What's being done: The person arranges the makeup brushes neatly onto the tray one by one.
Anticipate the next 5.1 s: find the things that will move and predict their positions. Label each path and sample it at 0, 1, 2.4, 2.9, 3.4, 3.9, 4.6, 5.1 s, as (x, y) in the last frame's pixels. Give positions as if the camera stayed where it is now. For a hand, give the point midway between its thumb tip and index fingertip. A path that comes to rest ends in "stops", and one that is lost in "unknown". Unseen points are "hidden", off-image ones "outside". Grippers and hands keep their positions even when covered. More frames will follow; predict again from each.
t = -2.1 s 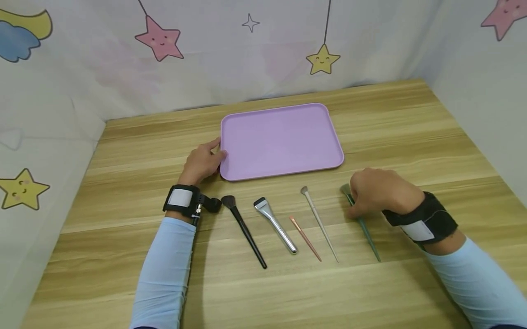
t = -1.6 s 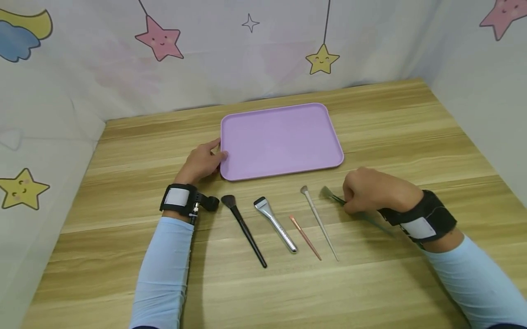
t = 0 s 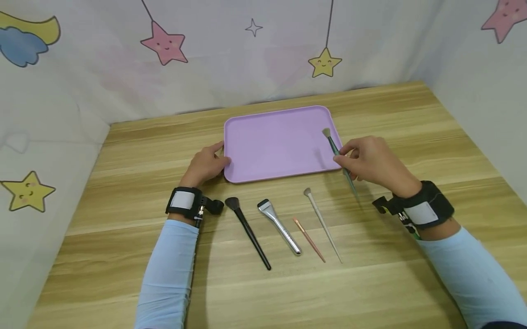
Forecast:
green makeup brush: (342, 164) (338, 150) (333, 144) (332, 142) stops
right hand: (331, 160) (329, 149) (325, 142) (324, 141) (323, 141) (326, 147) (313, 145) (308, 151)

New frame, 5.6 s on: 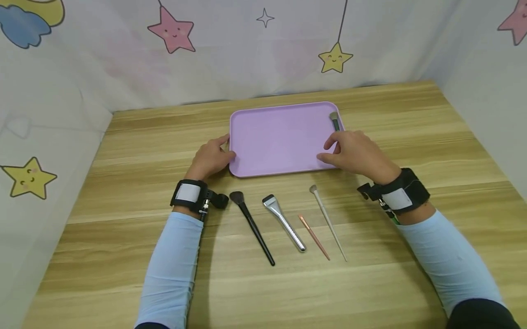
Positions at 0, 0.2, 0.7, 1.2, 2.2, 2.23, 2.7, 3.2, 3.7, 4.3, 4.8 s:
slim white makeup brush: (329, 222) (329, 222) (329, 222) (329, 222) (329, 222) (329, 222) (329, 222) (329, 222) (329, 222) (333, 212) (326, 195)
right hand: (317, 155) (317, 158) (317, 164) (317, 167) (317, 183) (317, 184) (317, 194) (318, 200) (322, 210) (325, 205) (318, 194)

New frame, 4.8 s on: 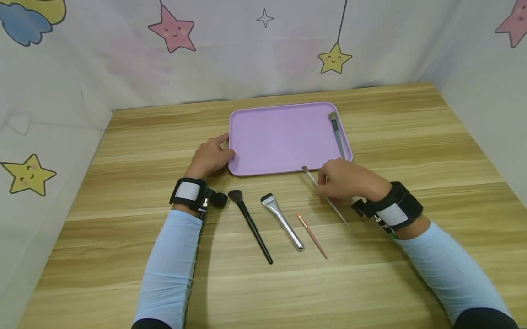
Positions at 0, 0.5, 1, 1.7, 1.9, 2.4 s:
slim white makeup brush: (324, 194) (323, 183) (321, 171) (322, 166) (322, 163) (323, 159)
right hand: (317, 193) (312, 176) (310, 164) (311, 159) (311, 157) (313, 151)

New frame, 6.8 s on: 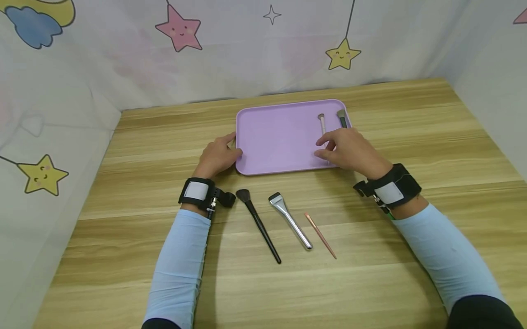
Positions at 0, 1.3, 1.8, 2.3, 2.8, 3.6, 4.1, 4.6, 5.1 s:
right hand: (312, 151) (306, 168) (306, 172) (306, 177) (308, 181) (308, 194) (309, 199) (310, 202) (312, 211)

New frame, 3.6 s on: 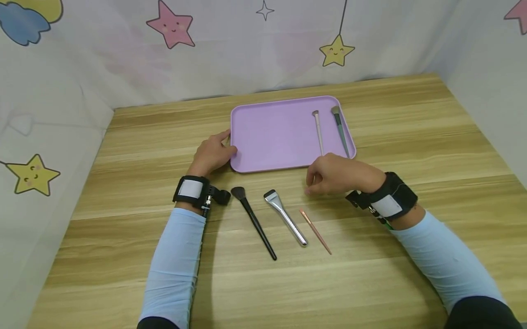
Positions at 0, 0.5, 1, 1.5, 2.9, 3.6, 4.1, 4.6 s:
small rose-gold makeup brush: (315, 232) (315, 232) (315, 232) (315, 232) (317, 225) (313, 218) (301, 199) (300, 190)
right hand: (303, 191) (304, 196) (305, 199) (307, 208) (311, 221) (307, 214) (294, 199) (289, 189)

